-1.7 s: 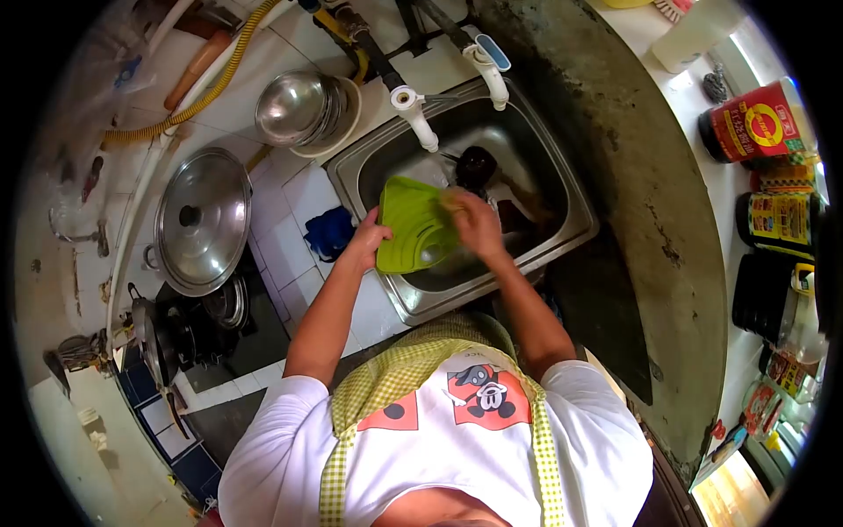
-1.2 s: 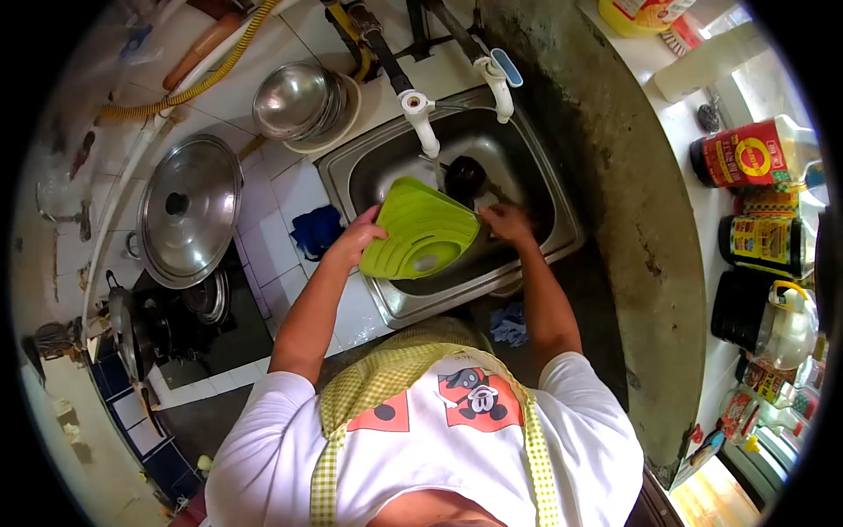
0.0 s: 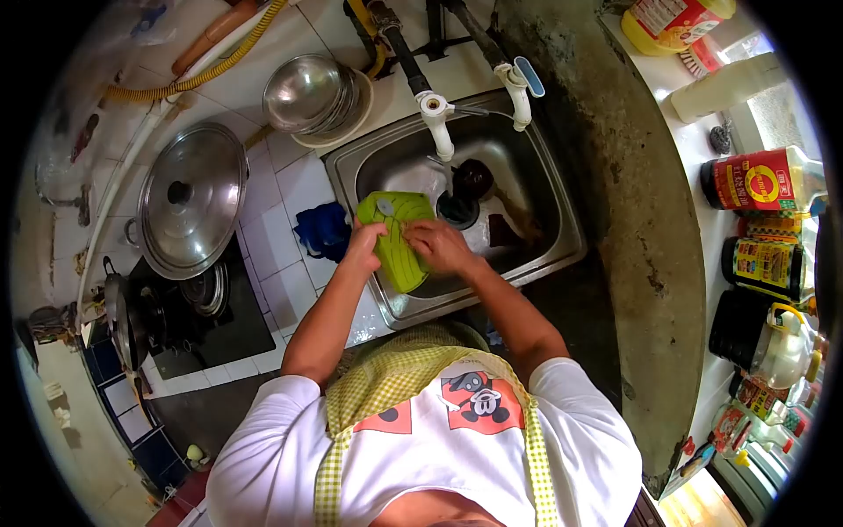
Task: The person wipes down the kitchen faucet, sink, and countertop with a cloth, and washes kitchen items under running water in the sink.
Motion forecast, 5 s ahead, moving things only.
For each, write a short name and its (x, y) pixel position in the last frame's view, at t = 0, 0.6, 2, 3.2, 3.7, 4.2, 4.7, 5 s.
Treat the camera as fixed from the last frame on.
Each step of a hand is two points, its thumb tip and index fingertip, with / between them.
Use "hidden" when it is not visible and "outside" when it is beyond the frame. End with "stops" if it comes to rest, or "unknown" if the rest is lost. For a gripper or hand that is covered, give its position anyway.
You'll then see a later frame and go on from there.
green plastic corner strainer basket: (396, 238) (417, 243) (423, 241) (445, 255) (428, 241) (419, 233) (423, 223) (438, 221)
tan mesh dishcloth: (406, 232) (456, 207) hidden (429, 199) (451, 215) (452, 234) (506, 203) (503, 213)
left hand: (387, 231)/(386, 206) (396, 238)/(392, 203) (430, 227)/(413, 191) (423, 229)/(415, 202) (414, 228)/(406, 202) (402, 218)/(392, 193) (398, 206)/(391, 182) (459, 185)/(461, 168)
right hand: (416, 244)/(410, 236) (454, 207)/(452, 201) (449, 203)/(444, 190) (432, 208)/(428, 198) (457, 218)/(454, 211) (454, 235)/(449, 225) (502, 208)/(502, 201) (463, 208)/(476, 184)

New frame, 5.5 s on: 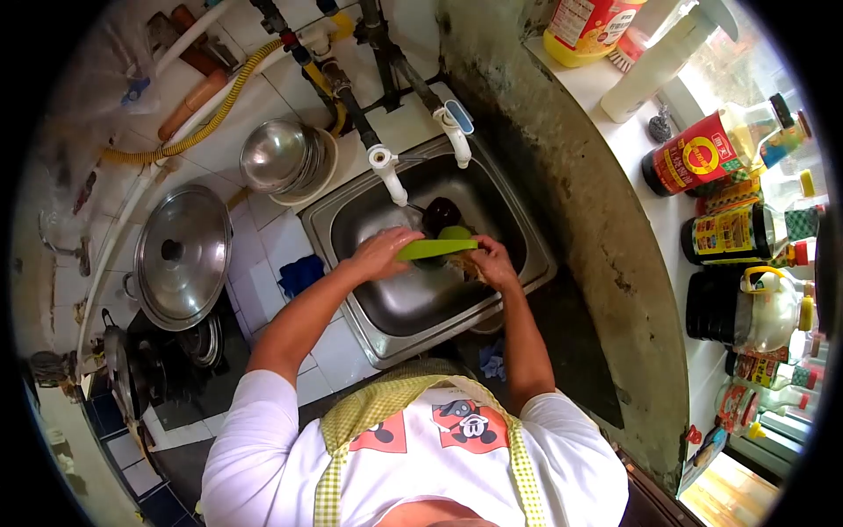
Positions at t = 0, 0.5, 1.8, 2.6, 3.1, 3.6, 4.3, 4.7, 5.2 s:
green plastic corner strainer basket: (437, 246) (390, 230) (410, 160) (416, 151) stops
tan mesh dishcloth: (464, 265) (437, 252) (485, 224) (448, 277) (452, 265) stops
dark brown scouring pad: (473, 263) (473, 263) (473, 263) (473, 263) (471, 259) (417, 241) (427, 242) (482, 236) hidden
brown loofah scrubber: (486, 246) (486, 246) (486, 246) (486, 246) (483, 249) hidden hidden (469, 246) hidden
left hand: (404, 258)/(417, 237) (363, 222)/(367, 207) (386, 127)/(382, 111) (312, 296)/(304, 284) (349, 267)/(341, 252) (403, 210)/(420, 213) (399, 212)/(415, 219) (407, 201)/(404, 167) (399, 172)/(399, 152)
right hand: (468, 252)/(467, 243) (437, 238)/(436, 233) (490, 223)/(488, 226) (445, 275)/(460, 270) (474, 261)/(481, 254) (405, 209)/(412, 200) (439, 220)/(443, 209) (487, 202)/(480, 214) (430, 154)/(437, 156)

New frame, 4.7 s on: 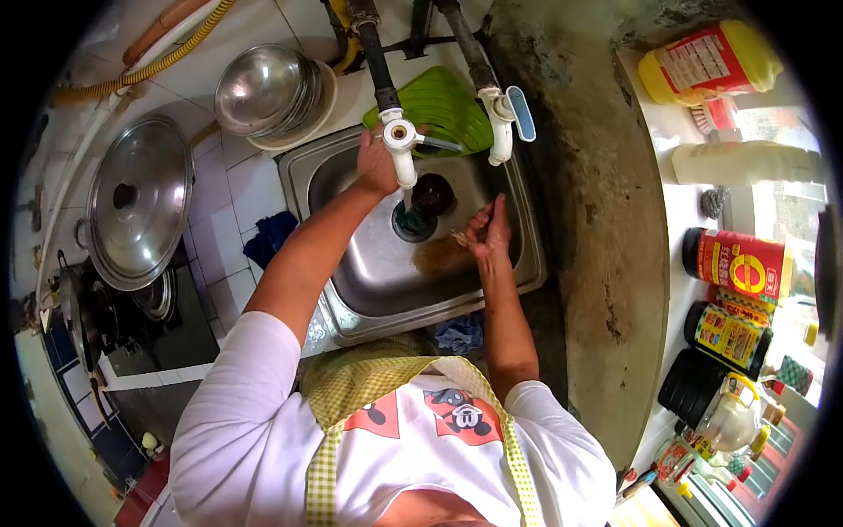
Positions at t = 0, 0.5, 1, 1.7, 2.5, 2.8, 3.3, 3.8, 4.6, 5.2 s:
green plastic corner strainer basket: (436, 113) (436, 113) (420, 101) (424, 110) stops
dark brown ceramic bowl: (432, 195) (432, 195) (432, 195) (451, 190) (453, 191) stops
dark green scouring pad: (412, 223) (412, 223) (412, 223) (412, 223) (412, 223) (412, 223) (419, 224) (387, 242) (430, 213) (434, 239)
dark brown scouring pad: (482, 232) hidden hidden (416, 103) stops
brown loofah scrubber: (465, 238) hidden hidden (433, 94) stops
left hand: (407, 171)/(415, 132) (404, 133)/(411, 110) (382, 132)/(408, 104) (410, 164)/(419, 138) (395, 161)/(411, 137) (369, 179)/(382, 155) (404, 223)/(420, 213) (385, 237)/(385, 235) (366, 193)/(369, 200) (363, 211)/(368, 219)
right hand: (498, 196)/(487, 207) (451, 127)/(457, 131) (414, 97)/(412, 78) (443, 211)/(455, 198) (434, 216)/(441, 202) (425, 203)/(424, 196) (457, 196)/(466, 174) (394, 237)/(396, 220) (423, 190)/(421, 184) (462, 207)/(454, 227)

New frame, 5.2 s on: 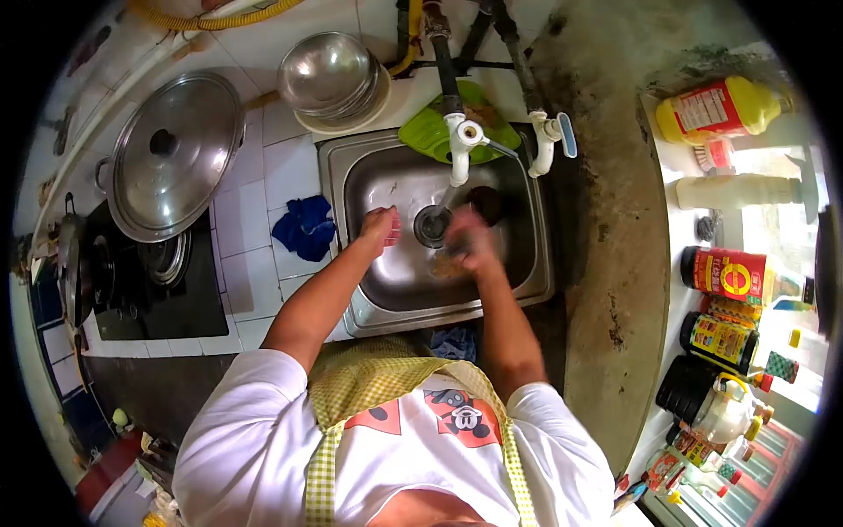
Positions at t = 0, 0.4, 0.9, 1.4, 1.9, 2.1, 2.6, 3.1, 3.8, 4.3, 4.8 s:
tan mesh dishcloth: (447, 266) (447, 266) (447, 266) (442, 232) (507, 227) (495, 239) (454, 228) (435, 252) (443, 226) (423, 261) (414, 267)
metal spoon: hidden hidden hidden hidden hidden hidden (446, 199) (429, 233) (425, 261) (420, 240) (413, 259)
dark green scouring pad: (458, 242) (473, 117) (476, 130) stops
left hand: (396, 207)/(398, 216) (391, 218)/(389, 194) (400, 239)/(407, 214) (423, 203)/(427, 214) (487, 197)/(484, 190) (496, 198)/(490, 191) (432, 192)/(430, 205) (415, 242)/(407, 248) (439, 228)/(443, 257) (420, 214)/(435, 223) (416, 210)/(433, 217)
right hand: (492, 214)/(483, 231) (456, 126)/(471, 104) (484, 205)/(486, 196) (443, 213)/(450, 207) (509, 217)/(513, 209) (495, 228)/(498, 219) (456, 221)/(458, 221) (437, 233)/(438, 238) (449, 204)/(446, 210) (435, 236)/(429, 233) (415, 240)/(413, 247)

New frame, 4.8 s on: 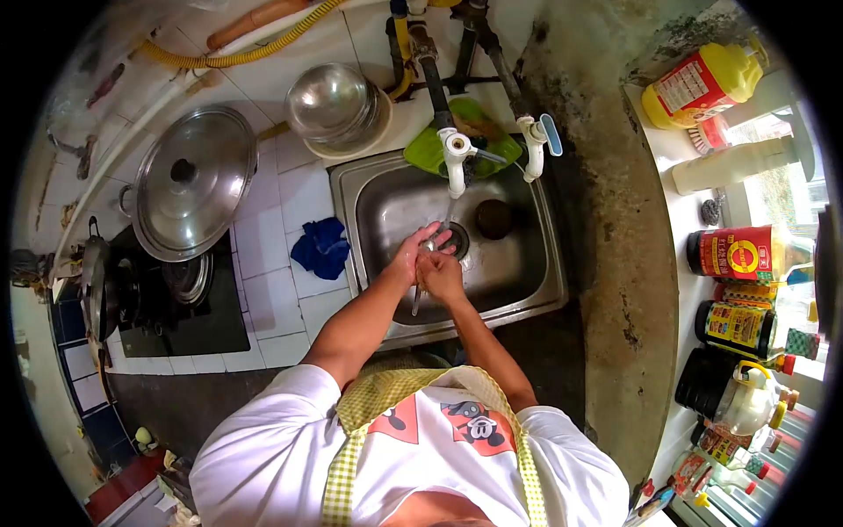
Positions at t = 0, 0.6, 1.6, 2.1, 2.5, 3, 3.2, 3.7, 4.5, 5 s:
tan mesh dishcloth: (424, 279) (439, 269) (442, 266) (485, 243) (471, 260) (453, 260) (476, 231) (475, 203) (447, 216) (445, 215)
dark brown ceramic bowl: (494, 219) (494, 219) (441, 227) (451, 248) (457, 249) (434, 237) (437, 247) (431, 235) (447, 243) (424, 240)
metal spoon: (424, 273) (435, 262) (351, 246) (313, 239) stops
left hand: (424, 225)/(442, 232) (438, 216)/(458, 225) (339, 221)/(328, 200) (449, 267)/(451, 255) (458, 257)/(461, 246) (440, 222)/(442, 226) (442, 232)/(440, 234) (442, 231)/(436, 229) (454, 241)/(456, 234) (420, 217)/(429, 222)
right hand: (424, 254)/(423, 261) (437, 242)/(438, 245) (440, 244)/(448, 237) (472, 233)/(469, 224) (459, 223)/(450, 224) (464, 249)/(461, 241) (480, 220)/(487, 206) (481, 174)/(492, 181) (462, 213)/(456, 212) (440, 239)/(441, 231)

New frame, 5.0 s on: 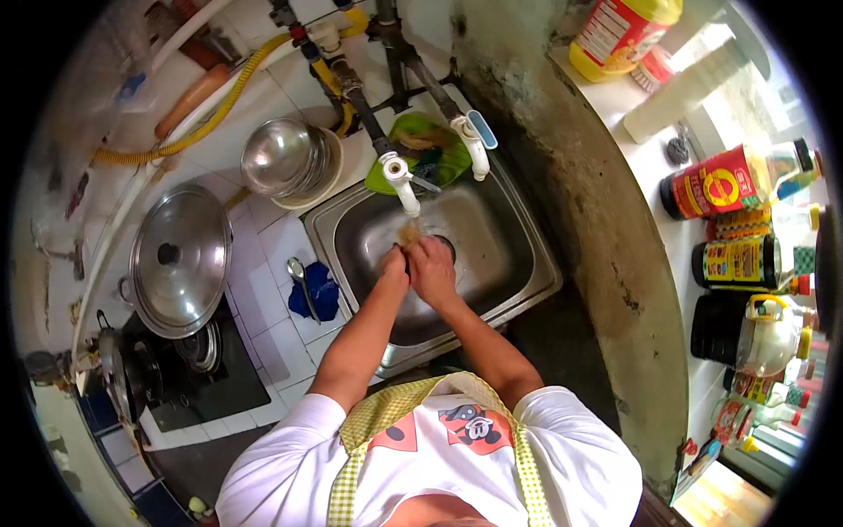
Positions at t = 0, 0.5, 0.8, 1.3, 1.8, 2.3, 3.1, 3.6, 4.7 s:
tan mesh dishcloth: (411, 235) (437, 236) (446, 256) (420, 255) (417, 266) (411, 261) (415, 251) (418, 247) (448, 240)
dark brown ceramic bowl: (407, 261) (425, 259) (423, 252) (422, 239) (419, 243) (417, 236) (416, 237) (411, 235) (421, 247)
left hand: (397, 239)/(408, 242) (410, 252)/(426, 239) (402, 246)/(419, 238) (403, 222)/(430, 227) (393, 221)/(413, 221) (392, 220)/(415, 220) (393, 222)/(417, 221) (390, 225)/(413, 223) (399, 237)/(430, 234)
right hand: (416, 258)/(415, 249) (447, 235)/(430, 234) (453, 240)/(438, 239) (422, 238)/(413, 238) (413, 261)/(412, 261) (412, 258)/(412, 252) (410, 260)/(410, 255) (415, 259)/(412, 252) (438, 237)/(441, 222)

